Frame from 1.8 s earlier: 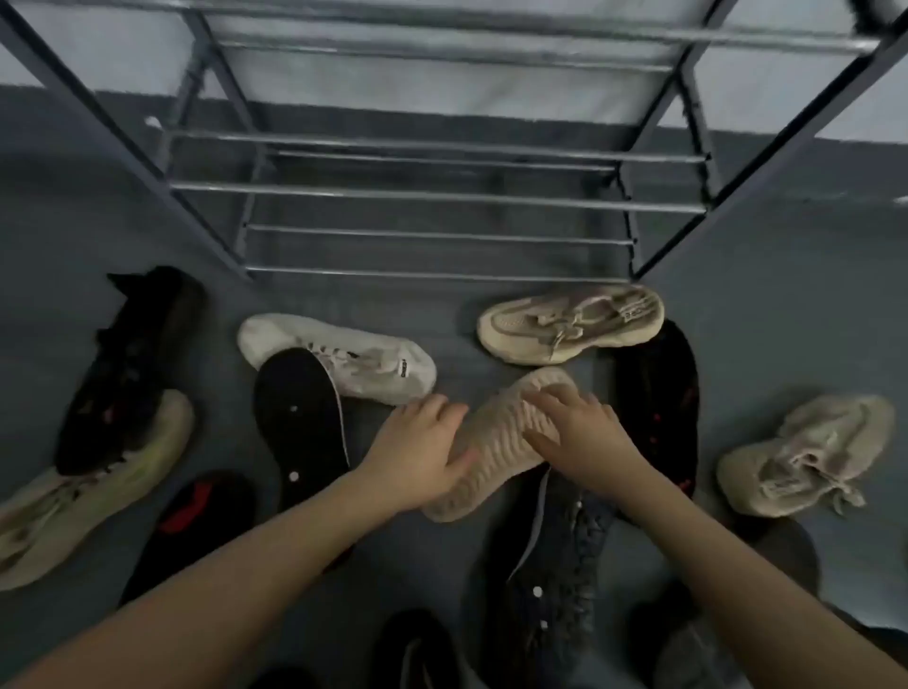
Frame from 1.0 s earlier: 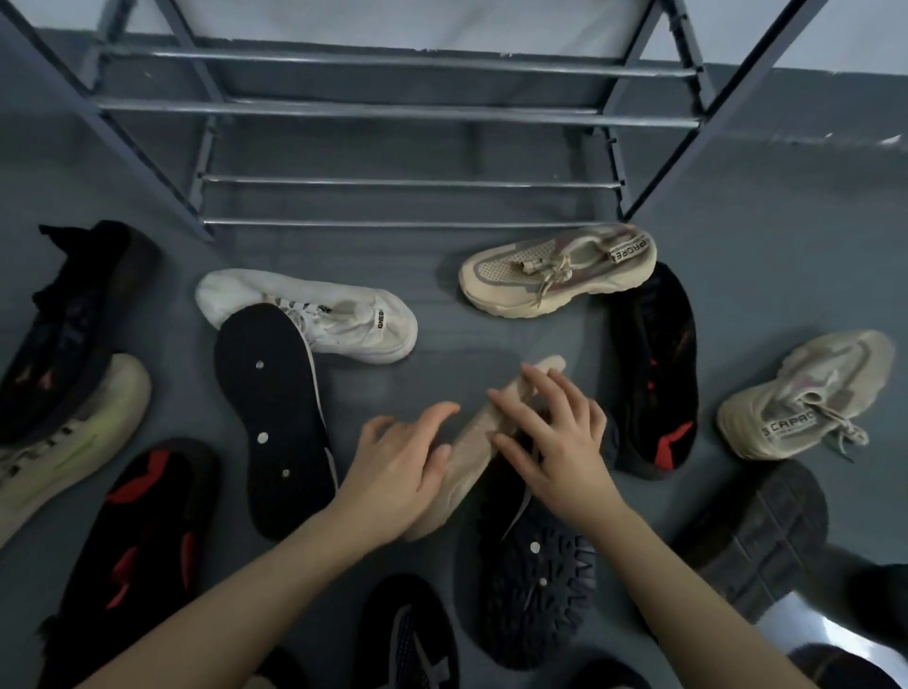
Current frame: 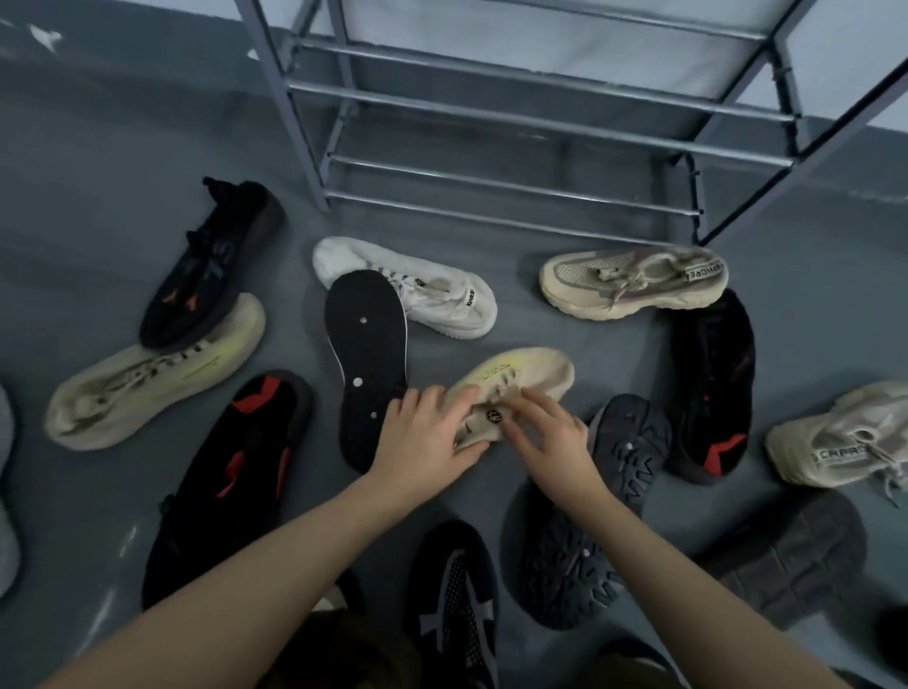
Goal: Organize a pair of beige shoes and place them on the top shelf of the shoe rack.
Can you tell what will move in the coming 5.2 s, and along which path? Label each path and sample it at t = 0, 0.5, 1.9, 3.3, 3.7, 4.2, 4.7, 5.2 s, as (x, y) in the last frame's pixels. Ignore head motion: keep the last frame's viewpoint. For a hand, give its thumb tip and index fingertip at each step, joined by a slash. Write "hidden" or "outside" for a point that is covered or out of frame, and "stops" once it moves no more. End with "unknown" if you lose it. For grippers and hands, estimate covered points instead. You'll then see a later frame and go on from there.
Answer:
beige sneaker with yellow-green marking: (497, 395) (491, 396) outside (122, 289) (381, 323) (433, 335) (438, 325) (437, 322)
beige sneaker with yellow-green marking: (156, 378) (156, 378) (156, 378) (333, 337) (530, 361) (530, 393) (530, 393) (525, 381)
black sneaker with orange marks: (211, 264) (211, 264) (211, 264) (286, 246) stops
left hand: (486, 442)/(472, 391) (493, 459)/(473, 388) outside (117, 347)/(116, 323) (365, 360)/(344, 325) (442, 399)/(407, 343) (458, 355)/(442, 297) (459, 357)/(434, 295)
right hand: (502, 417)/(497, 393) (513, 414)/(510, 403) (96, 344)/(95, 308) (261, 376)/(238, 346) (477, 389)/(441, 370) (515, 407)/(510, 374) (504, 396)/(548, 368) (472, 379)/(519, 340)

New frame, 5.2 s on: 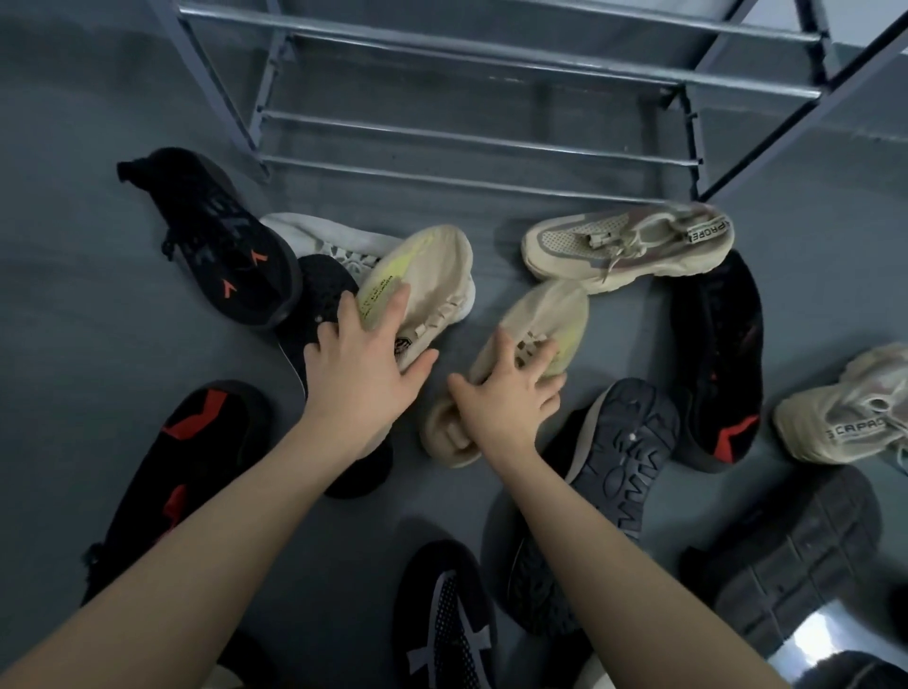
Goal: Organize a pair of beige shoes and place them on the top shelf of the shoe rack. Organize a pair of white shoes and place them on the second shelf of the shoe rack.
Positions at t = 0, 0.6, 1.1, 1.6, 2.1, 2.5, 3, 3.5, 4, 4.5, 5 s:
beige sneaker with yellow-green marking: (404, 313) (397, 330) (389, 320) (337, 67) outside outside outside outside outside stops
beige sneaker with yellow-green marking: (511, 369) (508, 377) (539, 345) (586, 70) outside outside outside outside outside stops
left hand: (433, 353)/(398, 279) (399, 447)/(386, 359) (403, 420)/(396, 346) (372, 213)/(333, 54) outside outside outside outside (270, 112)/(246, 59) (303, 416)/(303, 386) (310, 422)/(324, 363)
right hand: (451, 373)/(502, 324) (456, 469)/(486, 400) (498, 440)/(506, 383) (514, 263)/(538, 150) outside outside outside outside (359, 109)/(381, 47) (311, 458)/(347, 380) (331, 474)/(358, 385)

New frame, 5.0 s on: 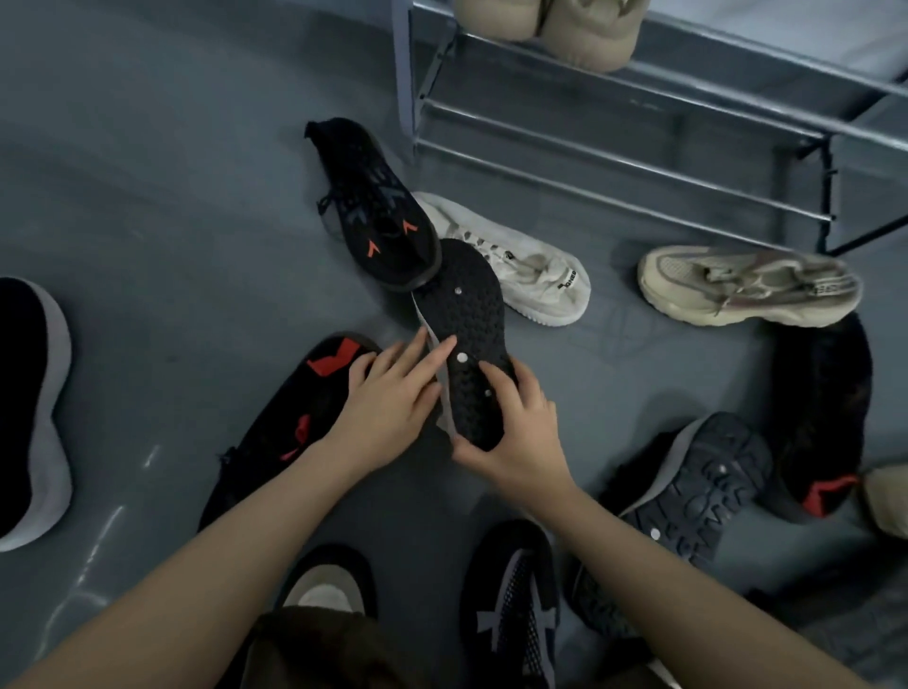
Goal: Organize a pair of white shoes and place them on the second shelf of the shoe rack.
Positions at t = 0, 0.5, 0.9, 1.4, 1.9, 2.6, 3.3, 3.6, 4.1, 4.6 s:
white knit sneaker with black sole: (463, 344) (531, 339) (504, 342) (519, 327) (640, 371) (845, 453) (893, 534) (904, 521) (855, 408) (649, 371)
left hand: (439, 385)/(453, 336) (556, 401)/(575, 348) (591, 386)/(541, 305) (624, 359)/(547, 269) (774, 463)/(812, 363) outside outside outside outside (788, 463)/(799, 366)
right hand: (449, 435)/(478, 361) (572, 435)/(595, 384) (597, 430)/(594, 385) (626, 423)/(627, 377) (738, 519)/(759, 462) outside outside outside outside outside

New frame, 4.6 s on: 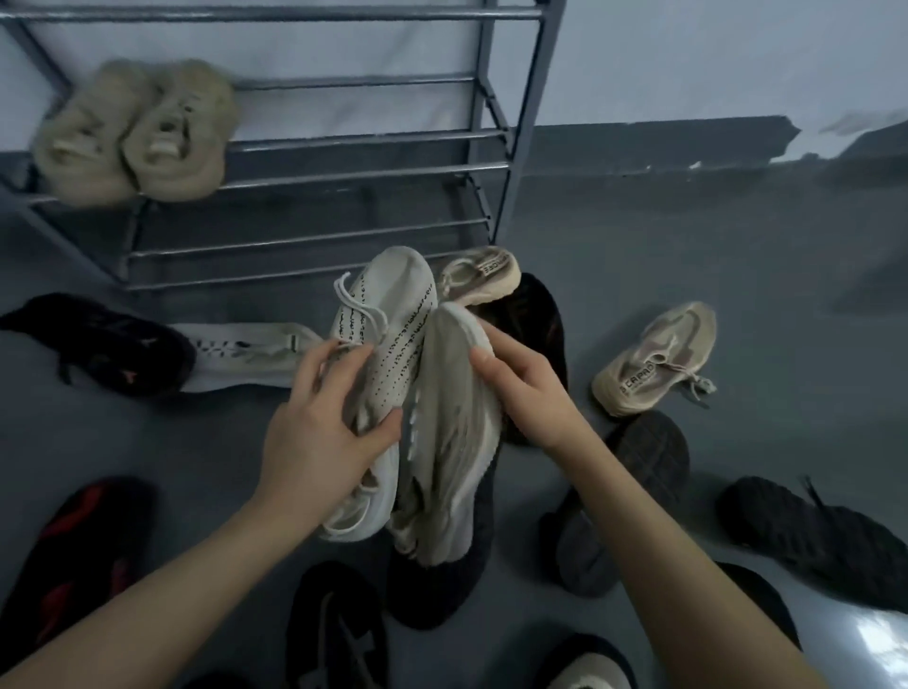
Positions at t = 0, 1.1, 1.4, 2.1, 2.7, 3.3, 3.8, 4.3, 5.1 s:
white knit sneaker with black sole: (376, 386) (364, 427) (365, 422) (351, 418) (303, 436) (334, 475) stops
white sneaker with white sole: (451, 433) (427, 411) (437, 407) (441, 406) (424, 413) (390, 342) (382, 316) (385, 318) (472, 393)
white sneaker with white sole: (238, 357) (238, 357) (238, 357) (238, 357) (238, 357) (238, 357) (257, 358) (264, 347) (384, 394)
left hand: (400, 412)/(371, 343) (384, 533)/(360, 443) (378, 509)/(365, 437) (353, 467)/(353, 440) (319, 521)/(323, 481) (323, 379)/(296, 345) (333, 369)/(319, 335) (308, 358)/(307, 310) (439, 459)/(393, 396)
right hand: (464, 348)/(452, 313) (411, 491)/(428, 416) (434, 498)/(434, 451) (419, 491)/(435, 426) (420, 472)/(426, 413) (393, 410)/(401, 364) (383, 379)/(386, 341) (385, 382)/(392, 343) (463, 464)/(483, 408)

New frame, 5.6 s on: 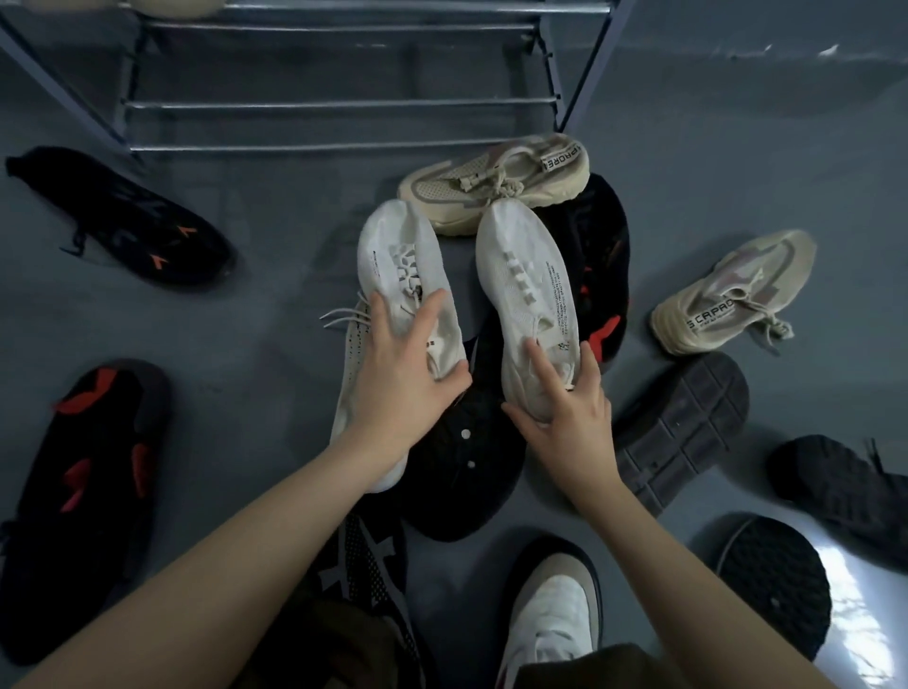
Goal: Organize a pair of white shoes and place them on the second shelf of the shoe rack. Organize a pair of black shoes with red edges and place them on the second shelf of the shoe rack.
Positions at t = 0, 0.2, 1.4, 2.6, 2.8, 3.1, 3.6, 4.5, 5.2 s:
white sneaker with white sole: (528, 305) (529, 308) (319, 131) (271, 101) (275, 106) (272, 100) (249, 105) (246, 94) (246, 94)
white sneaker with white sole: (411, 294) (408, 298) (187, 142) (182, 104) (183, 107) (174, 99) (161, 104) (159, 94) (159, 94)
black sneaker with red trim: (81, 504) (81, 504) (81, 504) (81, 504) (81, 504) (81, 504) (81, 504) (81, 504) (111, 486)
left hand: (466, 364)/(444, 290) (453, 371)/(437, 297) (226, 198)/(217, 159) (202, 156)/(159, 98) (217, 162)/(163, 93) (192, 136)/(139, 74) (189, 155)/(141, 89) (58, 301)/(63, 276) (142, 470)/(30, 414)
right hand: (501, 401)/(532, 333) (508, 390)/(530, 332) (293, 196)/(293, 136) (258, 156)/(261, 87) (244, 159)/(281, 83) (238, 127)/(268, 66) (215, 144)/(244, 79) (156, 292)/(168, 263) (100, 412)/(74, 361)

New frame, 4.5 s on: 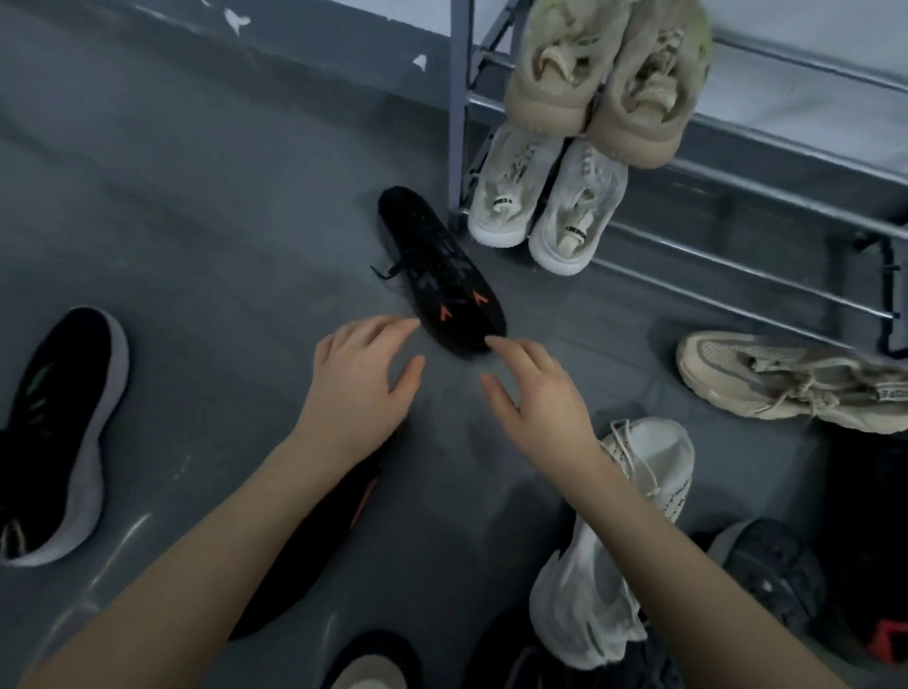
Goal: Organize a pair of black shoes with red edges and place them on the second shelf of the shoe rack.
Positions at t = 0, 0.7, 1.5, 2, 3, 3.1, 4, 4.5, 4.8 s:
black sneaker with red trim: (312, 540) (282, 500) (520, 505) (780, 617) (838, 551) (825, 540) (814, 527) (884, 606) outside
black sneaker with red trim: (868, 547) (868, 547) (868, 547) (868, 547) (869, 525) (860, 519) (868, 517) (894, 596) outside
left hand: (420, 357)/(413, 324) (366, 505)/(314, 412) (544, 553)/(579, 405) (718, 642)/(803, 531) (895, 684)/(816, 523) outside/(818, 529) (783, 634)/(788, 511) (816, 677)/(836, 566) outside/(903, 631)
right hand: (484, 375)/(486, 341) (362, 437)/(361, 380) (595, 565)/(620, 435) outside/(860, 610) outside outside (841, 602)/outside outside outside

